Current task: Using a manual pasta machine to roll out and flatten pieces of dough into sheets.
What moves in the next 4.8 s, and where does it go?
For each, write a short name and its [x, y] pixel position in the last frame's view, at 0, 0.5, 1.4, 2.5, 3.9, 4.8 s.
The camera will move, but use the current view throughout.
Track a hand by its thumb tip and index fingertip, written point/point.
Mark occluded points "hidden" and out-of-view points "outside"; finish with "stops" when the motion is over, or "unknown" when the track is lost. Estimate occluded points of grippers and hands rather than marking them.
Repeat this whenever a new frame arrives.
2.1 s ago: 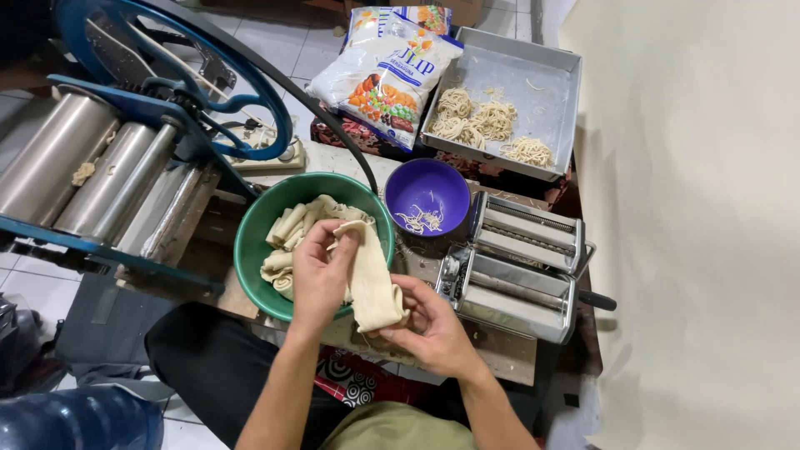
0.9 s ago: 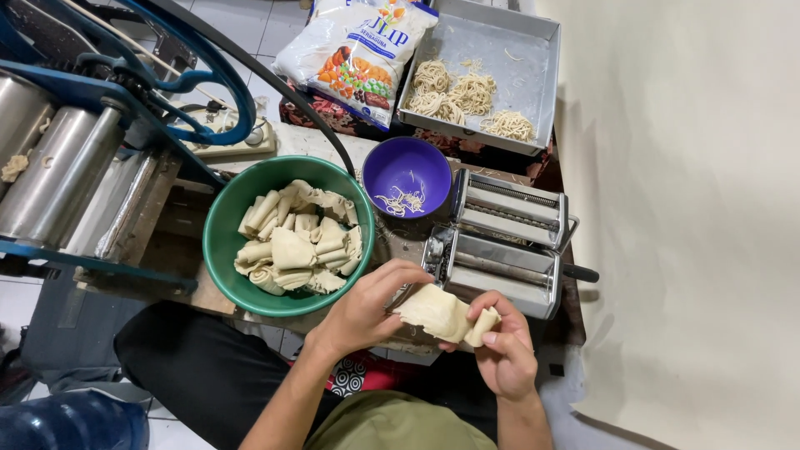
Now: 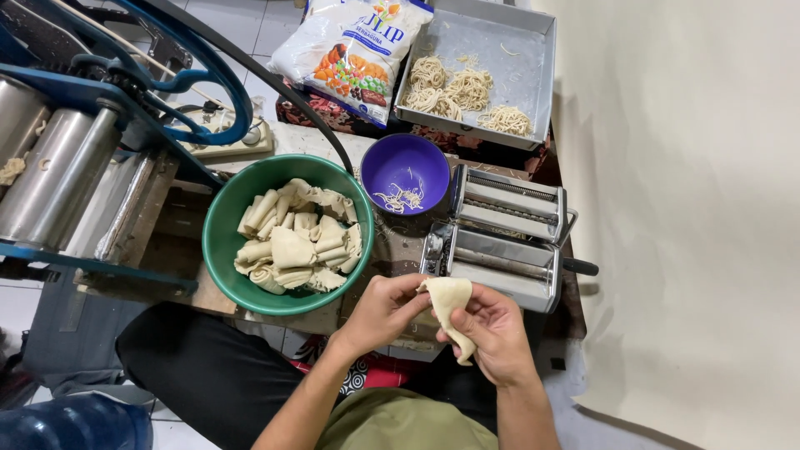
pale dough sheet: [451, 310] [451, 302] [466, 295] [458, 313] [506, 238] [508, 247]
left hand: [435, 296]/[444, 292] [434, 288]/[443, 280] [466, 289]/[465, 281] [523, 240]/[485, 252] [429, 250]/[426, 233] [488, 283]/[489, 271]
right hand: [452, 314]/[443, 289] [436, 309]/[449, 278] [472, 309]/[495, 287] [448, 327]/[456, 321] [497, 265]/[512, 267] [503, 264]/[504, 267]

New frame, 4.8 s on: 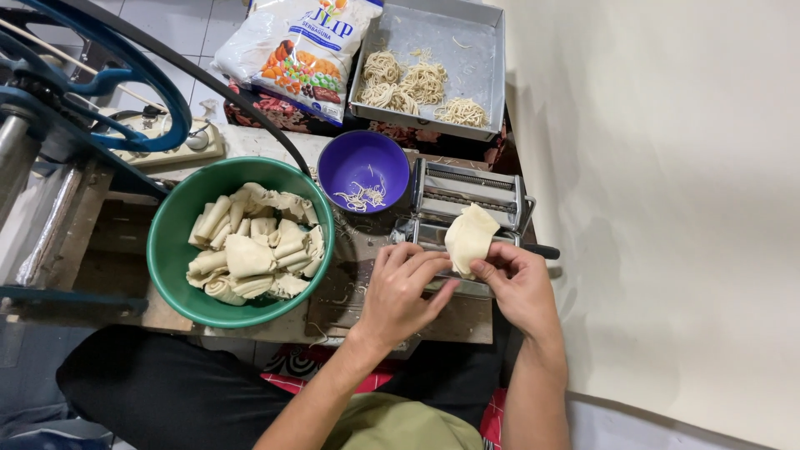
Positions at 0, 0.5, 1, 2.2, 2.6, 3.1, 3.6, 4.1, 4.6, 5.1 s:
pale dough sheet: [470, 239] [468, 242] [469, 239] [475, 228] [476, 227] [477, 227] [484, 230] [471, 233] stops
pasta machine crank with black grip: [541, 251] [541, 251] [541, 251] [541, 251] [541, 251] [541, 251] [534, 221] [552, 269] [543, 286] [541, 292]
left hand: [453, 277]/[452, 265] [441, 285]/[444, 285] [451, 287]/[439, 281] [449, 247]/[454, 229] [456, 260]/[460, 210] [453, 264]/[472, 205] [456, 261]/[482, 209] [388, 239]/[396, 230] [390, 238]/[399, 237] [377, 226]/[389, 250]
right hand: [466, 256]/[468, 259] [468, 260]/[472, 260] [465, 257]/[471, 252] [466, 258]/[473, 254] [468, 263]/[479, 257] [471, 269]/[477, 257] [529, 198]/[521, 202] [556, 254]/[546, 266] [543, 276]/[534, 288] [541, 281]/[531, 293]

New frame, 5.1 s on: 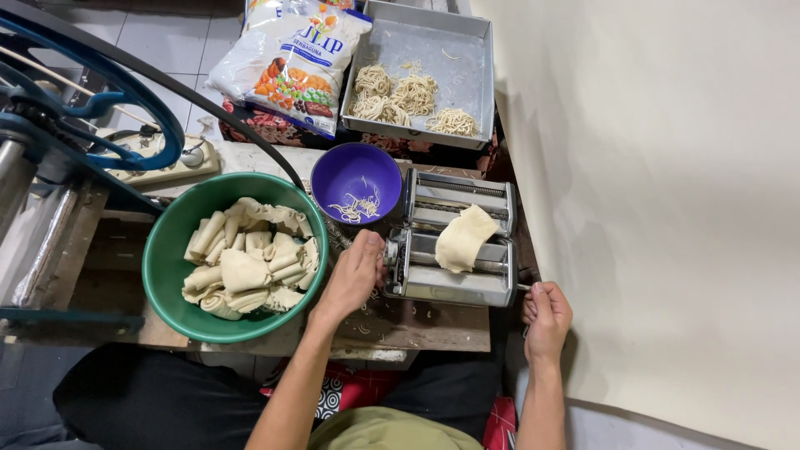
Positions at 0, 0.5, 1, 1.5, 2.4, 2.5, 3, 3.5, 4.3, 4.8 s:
pale dough sheet: [464, 239] [464, 239] [476, 228] [479, 224] [475, 232] [476, 233] [465, 237] [458, 242] [463, 247] [459, 249]
pasta machine crank with black grip: [538, 296] [529, 289] [529, 281] [527, 299] [623, 307] [621, 277] [557, 214] [528, 307] [599, 370] [611, 246]
left hand: [370, 234]/[384, 258] [436, 272]/[430, 259] [475, 256]/[474, 242] [489, 262]/[481, 235] [482, 270]/[478, 235] [481, 272]/[478, 231] [446, 266]/[463, 221] [430, 266]/[461, 226] [442, 257]/[465, 229] [455, 261]/[468, 226]
right hand: [537, 285]/[528, 297] [528, 284]/[521, 302] [524, 274]/[521, 299] [524, 298]/[499, 287] [624, 291]/[603, 289] [623, 261]/[601, 255] [556, 219]/[546, 214] [519, 322]/[518, 321] [598, 357]/[583, 342] [610, 241]/[594, 219]

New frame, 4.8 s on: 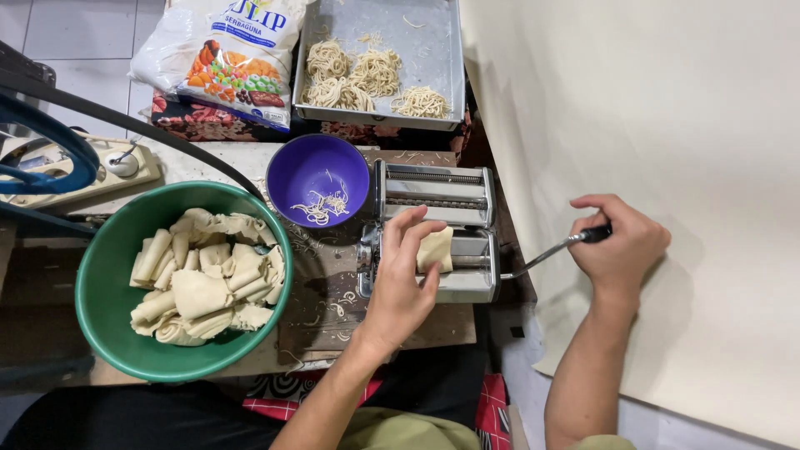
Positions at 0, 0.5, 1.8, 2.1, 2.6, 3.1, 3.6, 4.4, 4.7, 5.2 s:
pale dough sheet: [435, 249] [440, 252] hidden hidden [446, 270] hidden hidden [434, 266] stops
pasta machine crank with black grip: [594, 234] [526, 202] [572, 359] [603, 330] [583, 216] [523, 204] [503, 285] [571, 362] [605, 329] [595, 237]
left hand: [431, 264]/[443, 228] [440, 270]/[447, 227] [434, 277]/[461, 247] [438, 275]/[460, 248] [432, 274]/[465, 251] [443, 276]/[468, 240] [442, 278]/[473, 252] [412, 272]/[426, 259] [422, 280]/[426, 269] [413, 295]/[430, 264]
right hand: [593, 226]/[576, 204] [527, 208]/[515, 199] [566, 365]/[557, 343] [594, 330]/[587, 306] [585, 224]/[570, 206] [523, 216]/[512, 204] [497, 300]/[503, 301] [541, 367]/[542, 353] [579, 318]/[573, 300] [599, 244]/[569, 215]

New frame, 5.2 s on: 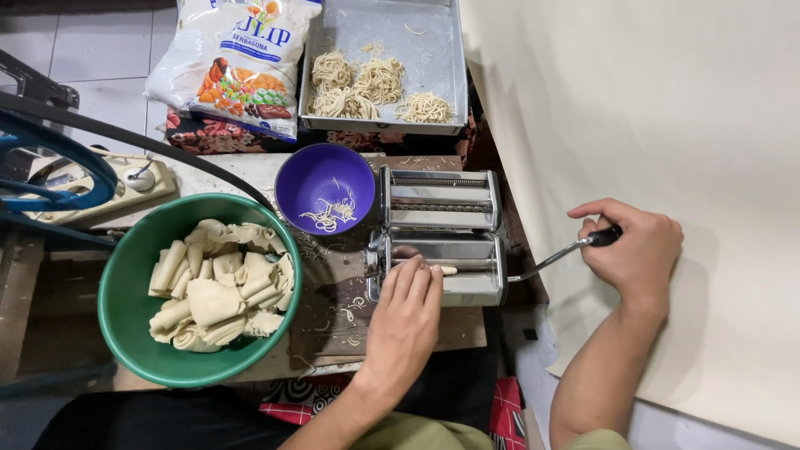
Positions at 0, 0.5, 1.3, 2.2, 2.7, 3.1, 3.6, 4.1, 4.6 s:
pale dough sheet: [446, 270] [450, 269] hidden [425, 313] stops
pasta machine crank with black grip: [602, 236] [558, 199] [524, 334] [614, 253] [517, 232] [518, 289] [518, 295] [520, 296] [525, 293]
left hand: [420, 299]/[436, 267] [472, 305]/[447, 266] [434, 337]/[436, 329] [361, 273]/[362, 252] [379, 265]/[376, 245] [377, 270]/[374, 245] stops
right hand: [607, 244]/[575, 215] [565, 206]/[537, 188] [515, 341]/[517, 333] [574, 252]/[590, 250] [509, 250]/[502, 237] [512, 305]/[502, 290] [515, 306]/[518, 306] [509, 309]/[516, 298] [484, 340]/[486, 340]

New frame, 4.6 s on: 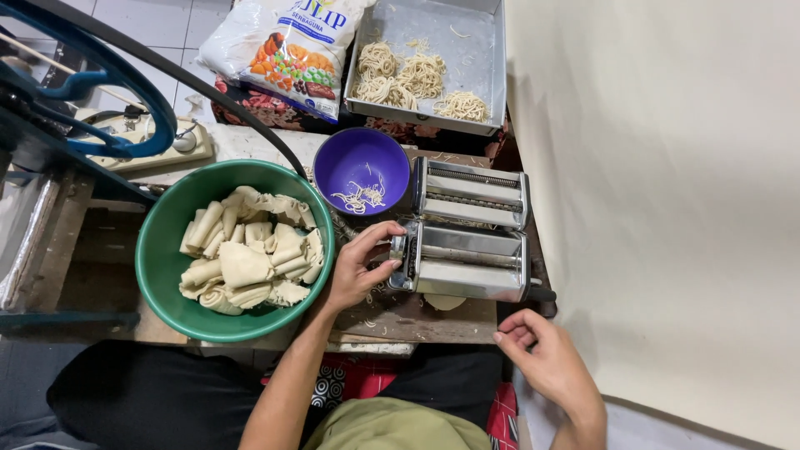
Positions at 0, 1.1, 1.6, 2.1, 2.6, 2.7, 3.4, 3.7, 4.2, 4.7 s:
pale dough sheet: [444, 301] [452, 315] [492, 344] [472, 318] [483, 277] [476, 254] [475, 224] [478, 221] [477, 213] [476, 209]
pasta machine crank with black grip: [541, 295] [541, 295] [541, 295] [541, 295] [541, 295] [541, 295] [541, 295] [541, 295] [533, 332] [603, 371]
left hand: [399, 260]/[402, 229] [388, 308]/[383, 297] [472, 346]/[476, 337] [461, 267]/[450, 229] [436, 273]/[459, 227] [437, 275]/[448, 219] [443, 275]/[461, 260] [441, 277]/[460, 262] [474, 268]/[475, 264] [468, 269]/[476, 260]
right hand: [497, 336]/[499, 337] [465, 317]/[489, 313] [522, 357]/[501, 320] [473, 326]/[465, 316] [537, 277]/[497, 249] [537, 255]/[500, 240] [608, 198]/[561, 162] [577, 245]/[583, 226] [528, 340]/[531, 316] [581, 381]/[582, 354]

